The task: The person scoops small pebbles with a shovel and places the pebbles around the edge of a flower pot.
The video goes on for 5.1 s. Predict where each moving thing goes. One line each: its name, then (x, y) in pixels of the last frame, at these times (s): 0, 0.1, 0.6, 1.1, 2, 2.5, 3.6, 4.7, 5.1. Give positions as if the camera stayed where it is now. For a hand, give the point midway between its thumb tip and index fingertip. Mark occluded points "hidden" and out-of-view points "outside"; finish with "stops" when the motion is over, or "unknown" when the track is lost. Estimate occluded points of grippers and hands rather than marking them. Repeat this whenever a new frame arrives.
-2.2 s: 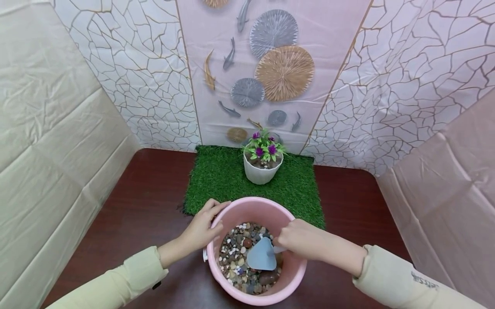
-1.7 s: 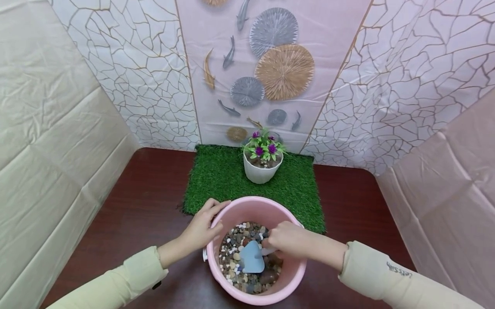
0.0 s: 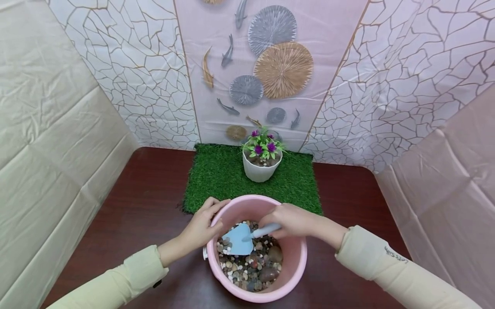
light blue plastic shovel: (245, 239) (246, 239) (251, 234) (258, 228) (276, 213) (285, 200) (296, 181) (300, 167) (295, 163)
right hand: (270, 231) (271, 230) (275, 226) (287, 222) (304, 210) (314, 198) (321, 183) (320, 170) (314, 164)

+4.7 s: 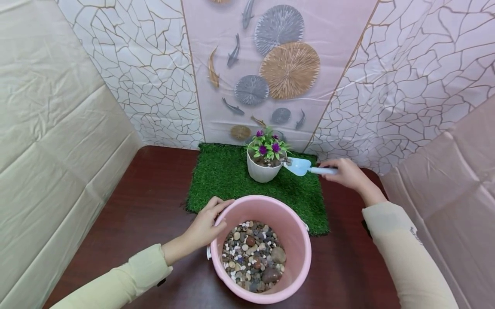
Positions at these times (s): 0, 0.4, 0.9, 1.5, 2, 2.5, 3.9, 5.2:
light blue plastic shovel: (305, 168) (300, 164) (296, 158) (295, 156) (296, 157) (297, 157) (280, 200) (261, 239)
right hand: (325, 171) (319, 165) (313, 157) (313, 155) (315, 154) (317, 154) (308, 190) (287, 224)

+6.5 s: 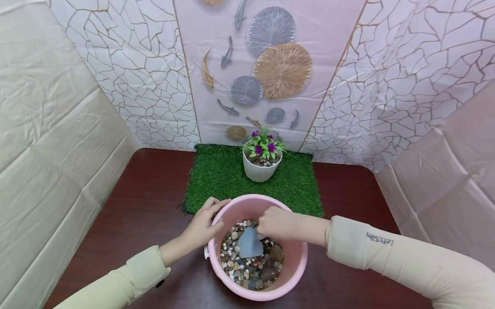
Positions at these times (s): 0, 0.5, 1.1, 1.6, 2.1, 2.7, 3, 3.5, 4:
light blue plastic shovel: (251, 241) (247, 244) (242, 247) (245, 247) (246, 245) (252, 240) (254, 237) (261, 227) (268, 216)
right hand: (271, 231) (267, 236) (263, 238) (267, 235) (266, 232) (273, 229) (277, 226) (287, 219) (297, 209)

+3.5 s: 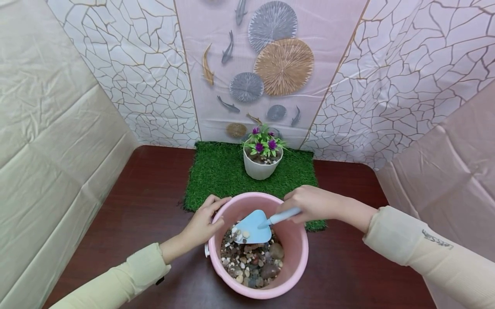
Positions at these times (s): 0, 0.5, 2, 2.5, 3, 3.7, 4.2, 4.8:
light blue plastic shovel: (261, 226) (269, 214) (291, 168) (288, 167) (284, 165) (276, 160) (277, 160) (281, 161)
right hand: (288, 217) (298, 207) (315, 168) (309, 167) (304, 166) (292, 160) (296, 159) (299, 160)

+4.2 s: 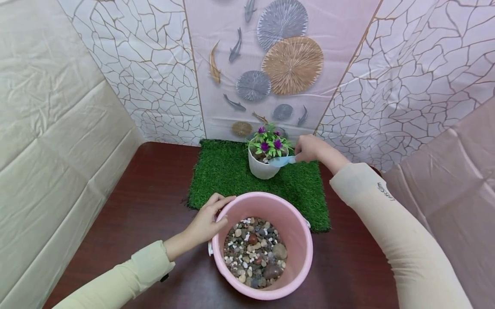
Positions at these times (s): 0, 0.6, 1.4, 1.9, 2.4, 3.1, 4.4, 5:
light blue plastic shovel: (283, 160) (287, 161) (285, 189) (280, 222) (272, 227) (269, 225) (252, 230) (250, 232)
right hand: (302, 160) (305, 161) (313, 190) (304, 225) (293, 220) (287, 221) (271, 226) (268, 227)

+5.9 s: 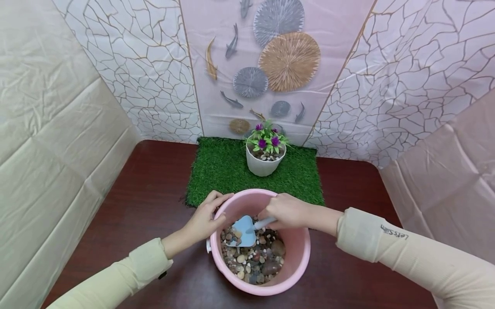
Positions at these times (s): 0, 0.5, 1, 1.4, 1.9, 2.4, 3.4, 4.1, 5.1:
light blue plastic shovel: (249, 229) (249, 226) (251, 223) (253, 224) (254, 223) (266, 214) (287, 186) (297, 170) (306, 159)
left hand: (234, 203) (234, 203) (234, 203) (234, 203) (234, 203) (234, 203) (234, 203) (232, 206) (230, 212)
right hand: (268, 224) (269, 220) (270, 218) (274, 218) (277, 218) (290, 208) (313, 183) (320, 169) (324, 161)

